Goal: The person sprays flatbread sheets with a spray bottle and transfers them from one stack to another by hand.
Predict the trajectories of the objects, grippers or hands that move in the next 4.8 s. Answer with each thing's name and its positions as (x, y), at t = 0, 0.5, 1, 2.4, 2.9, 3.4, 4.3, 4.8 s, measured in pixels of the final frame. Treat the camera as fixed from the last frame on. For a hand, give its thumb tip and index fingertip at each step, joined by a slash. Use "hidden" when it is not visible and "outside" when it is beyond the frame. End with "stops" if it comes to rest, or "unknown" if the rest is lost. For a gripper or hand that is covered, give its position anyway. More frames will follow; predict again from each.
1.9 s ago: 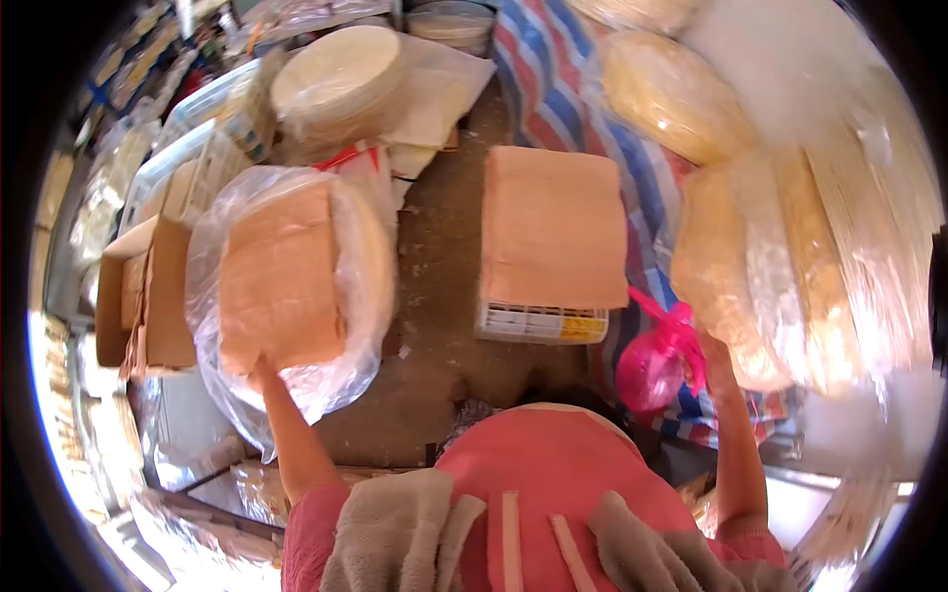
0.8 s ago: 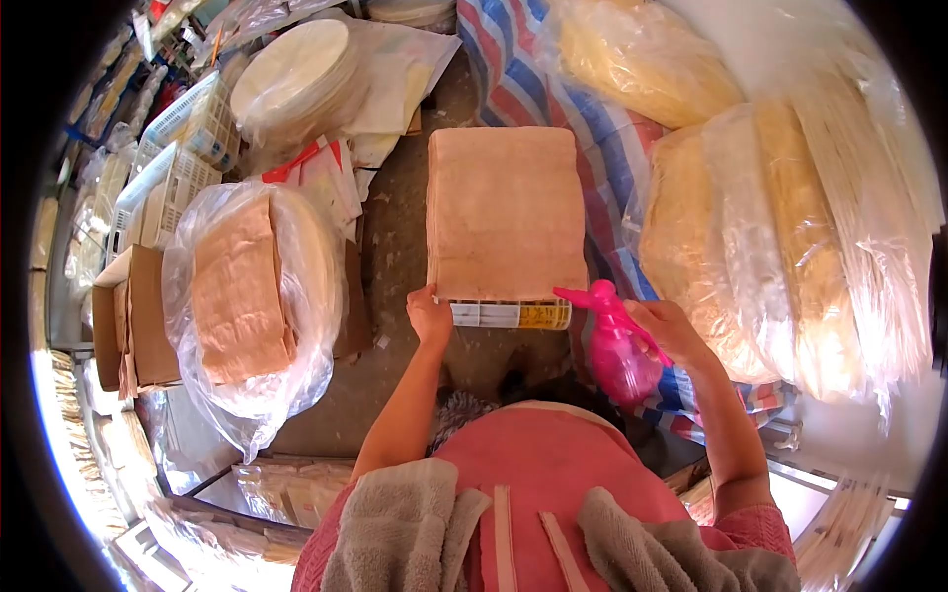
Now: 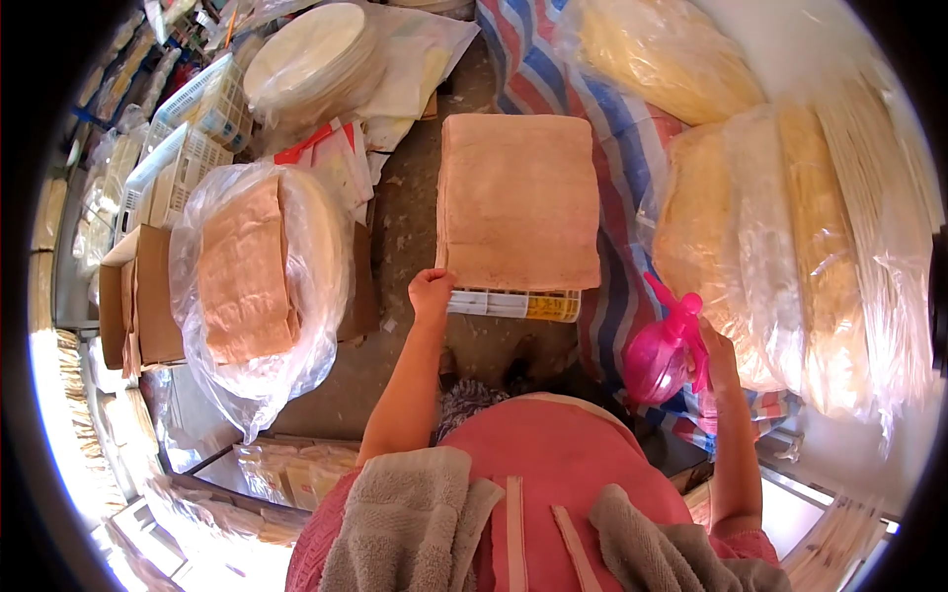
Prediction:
pink spray bottle: (662, 355) (659, 364) (669, 379) (659, 376) (597, 387) (598, 370) (653, 355) (654, 333)
tan flatbread sheet: (521, 201) (518, 199) (518, 199) (327, 96) (238, 279) stops
left hand: (453, 276)/(447, 272) (510, 293)/(505, 257) (521, 278)/(525, 252) (252, 178)/(263, 164) (227, 342)/(224, 334) (238, 352)/(235, 358) (390, 334)/(388, 321) (524, 304)/(527, 274)
right hand: (705, 318)/(688, 340) (702, 336)/(685, 356) (711, 356)/(694, 377) (703, 351)/(688, 364) (660, 355)/(647, 365) (642, 333)/(632, 361) (667, 305)/(665, 338) (692, 297)/(677, 323)

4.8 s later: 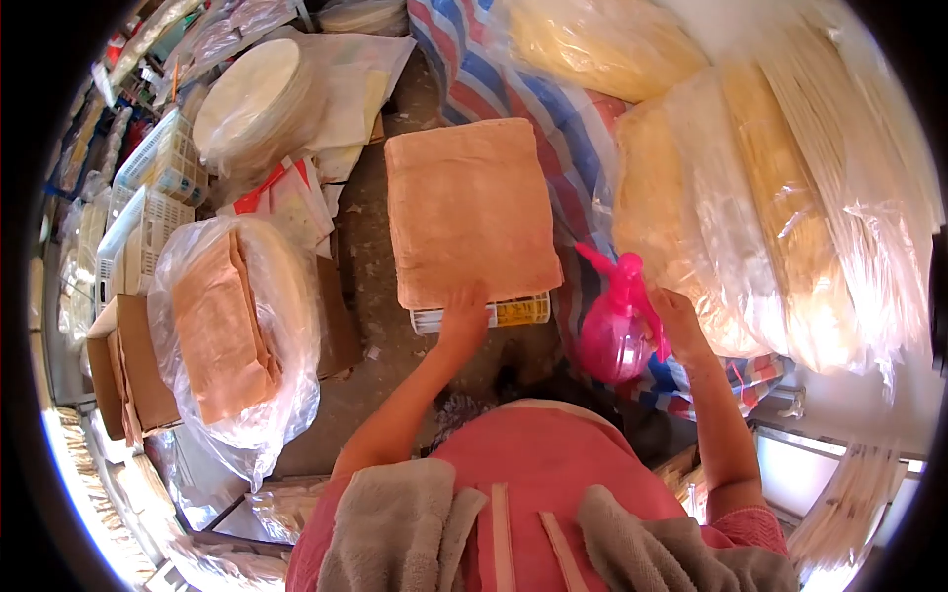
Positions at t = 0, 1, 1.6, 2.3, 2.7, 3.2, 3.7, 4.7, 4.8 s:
pink spray bottle: (618, 327) (648, 351) (604, 348) (454, 405) (343, 385) (434, 384) (537, 390) (612, 347) (593, 339)
tan flatbread sheet: (471, 213) (455, 172) (315, 95) (193, 182) (178, 259) (189, 320) (225, 325) stops
left hand: (488, 316)/(486, 286) (480, 234)/(485, 217) (220, 147)/(218, 142) (105, 316)/(103, 304) (120, 376)/(116, 368) (178, 400)/(176, 396) (220, 397)/(226, 399) (410, 308)/(403, 294) (411, 304)/(402, 296)
right hand: (652, 284)/(641, 313) (684, 325)/(672, 355) (689, 331)/(661, 359) (515, 370)/(521, 394) (412, 316)/(405, 359) (514, 337)/(488, 369) (623, 332)/(586, 359) (618, 293)/(625, 325) (602, 292)/(611, 324)

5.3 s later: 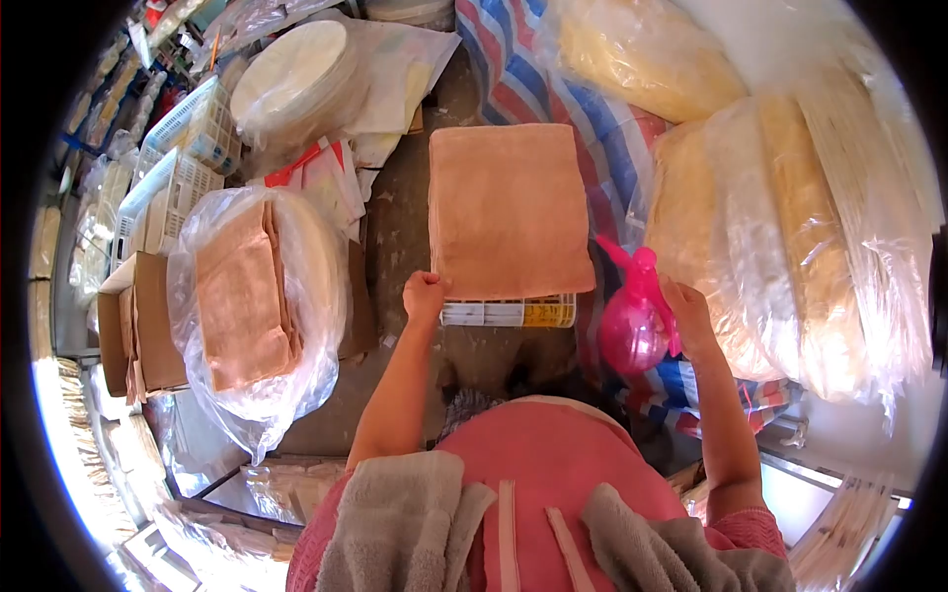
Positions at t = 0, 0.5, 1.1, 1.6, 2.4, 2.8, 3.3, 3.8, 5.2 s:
pink spray bottle: (635, 320) (654, 355) (675, 364) (671, 361) (663, 354) (664, 334) (538, 365) (343, 385) (585, 301)
tan flatbread sheet: (510, 212) (510, 212) (511, 210) (521, 193) (478, 52) (378, 108) (242, 138) (182, 220) (246, 296)
left hand: (449, 283)/(435, 283) (515, 300)/(517, 267) (537, 287)/(546, 263) (561, 246)/(556, 240) (457, 42)/(435, 21) (283, 138)/(275, 130) (122, 266)/(114, 255) (116, 345)/(111, 348) (315, 334)/(291, 314)
right hand: (665, 278)/(655, 302) (691, 324)/(678, 346) (710, 343)/(696, 366) unknown

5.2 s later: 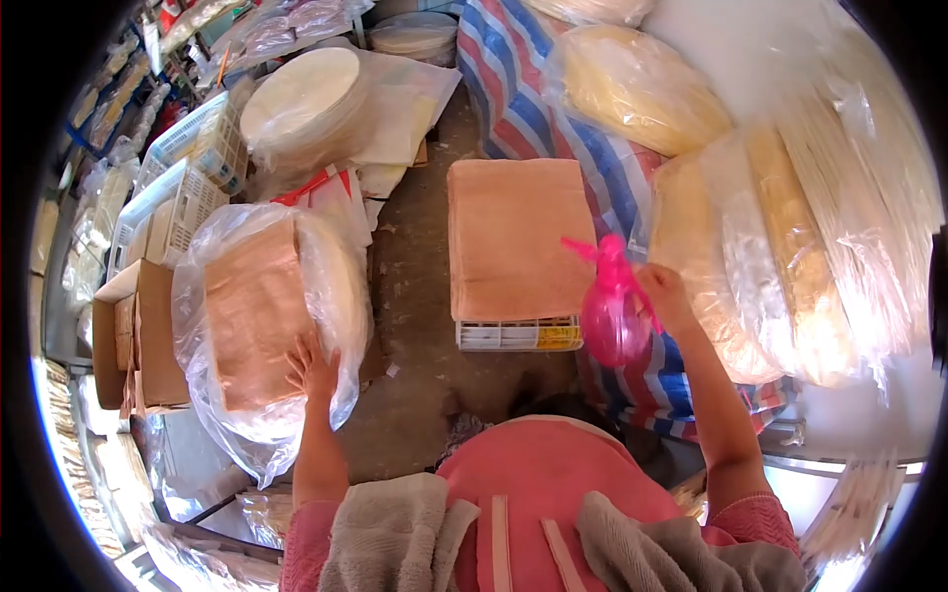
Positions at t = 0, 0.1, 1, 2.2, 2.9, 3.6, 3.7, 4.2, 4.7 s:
pink spray bottle: (615, 309) (627, 292) (638, 322) (689, 355) (685, 366) (686, 371) stops
tan flatbread sheet: (521, 240) (521, 240) (521, 240) (543, 235) (541, 235) (541, 236) (543, 236) (542, 237) (550, 232)
left hand: (338, 353)/(313, 332) (338, 355)/(312, 334) (515, 329)/(518, 305) (562, 316)/(566, 291) (559, 305)/(566, 287) (565, 307)/(571, 288) (566, 310)/(571, 290) (567, 307)/(570, 288) (574, 294)/(578, 277)
right hand: (639, 268)/(633, 288) (671, 251)/(660, 272) (669, 282)/(661, 305) (719, 333)/(709, 354) (714, 346)/(703, 367) (712, 353)/(700, 370) (713, 354)/(700, 371) stops

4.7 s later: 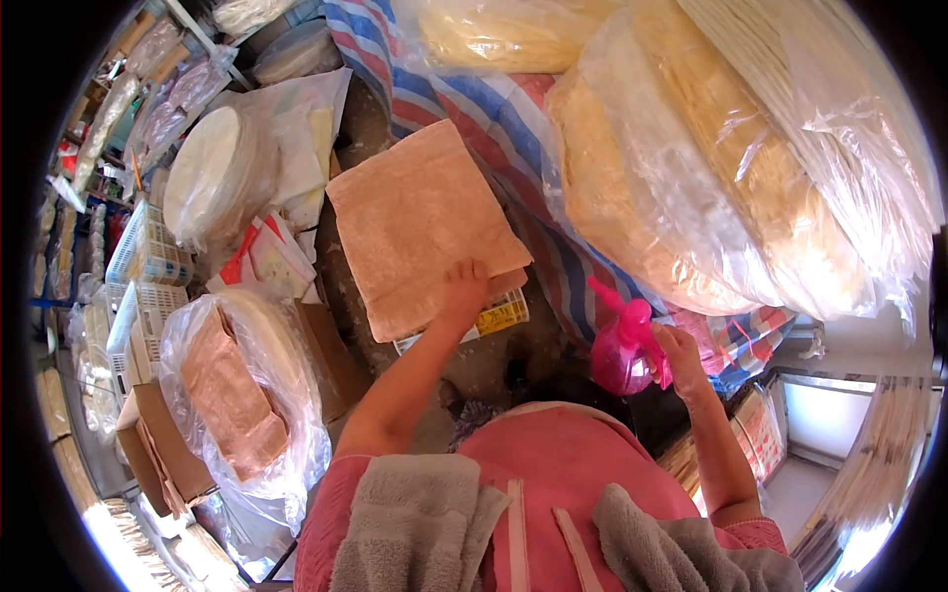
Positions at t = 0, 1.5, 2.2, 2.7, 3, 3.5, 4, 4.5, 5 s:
pink spray bottle: (627, 351) (259, 454) (347, 440) (322, 451) (317, 505) outside hidden outside outside
tan flatbread sheet: (425, 226) (142, 361) (231, 402) stops
left hand: (480, 281)/(477, 261) (126, 470)/(122, 455) (241, 463)/(244, 459) (236, 477)/(239, 488) (280, 441)/(296, 421) (299, 453)/(319, 434) unknown
right hand: (656, 325)/(650, 350) (283, 418)/(292, 435) (345, 405)/(360, 423) (319, 435)/(344, 446) (290, 543)/(307, 541) unknown

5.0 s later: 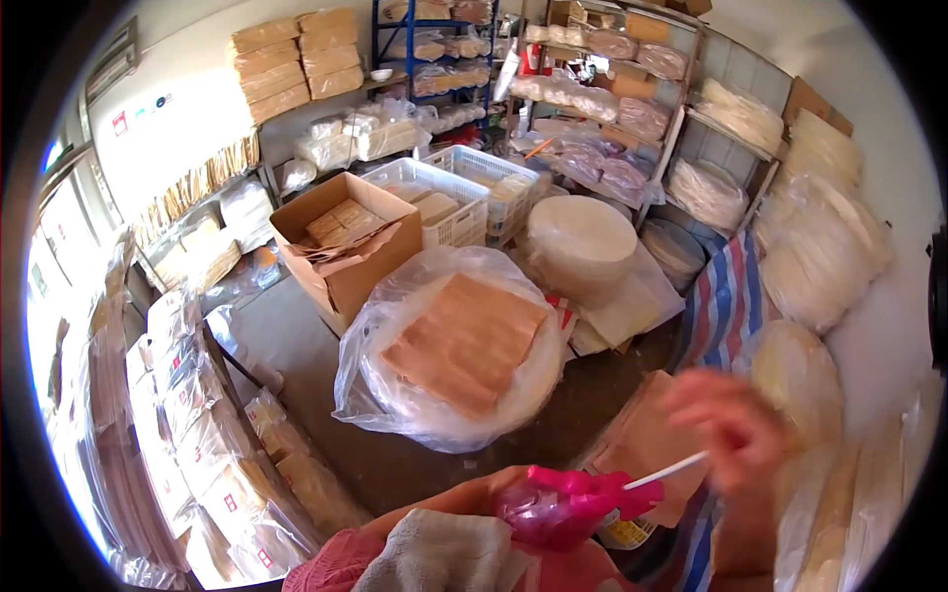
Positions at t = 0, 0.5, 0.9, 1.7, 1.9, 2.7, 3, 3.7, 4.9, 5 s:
pink spray bottle: (551, 506) (555, 497) (567, 491) (724, 516) (719, 523) (714, 549) (718, 512) (714, 576) (719, 577) (722, 573)
tan flatbread sheet: (646, 444) (646, 444) (646, 444) (646, 444) (646, 444) (646, 444) (664, 449) (663, 448) (695, 422) (700, 410)
right hand: (706, 424)/(687, 403) (670, 459)/(654, 450) (613, 491)/(606, 461) (753, 519)/(730, 533) (733, 501)/(721, 513) (737, 523)/(724, 541) (750, 497)/(733, 515) (751, 568)/(730, 580) (743, 576)/(723, 587) (744, 572)/(725, 584)

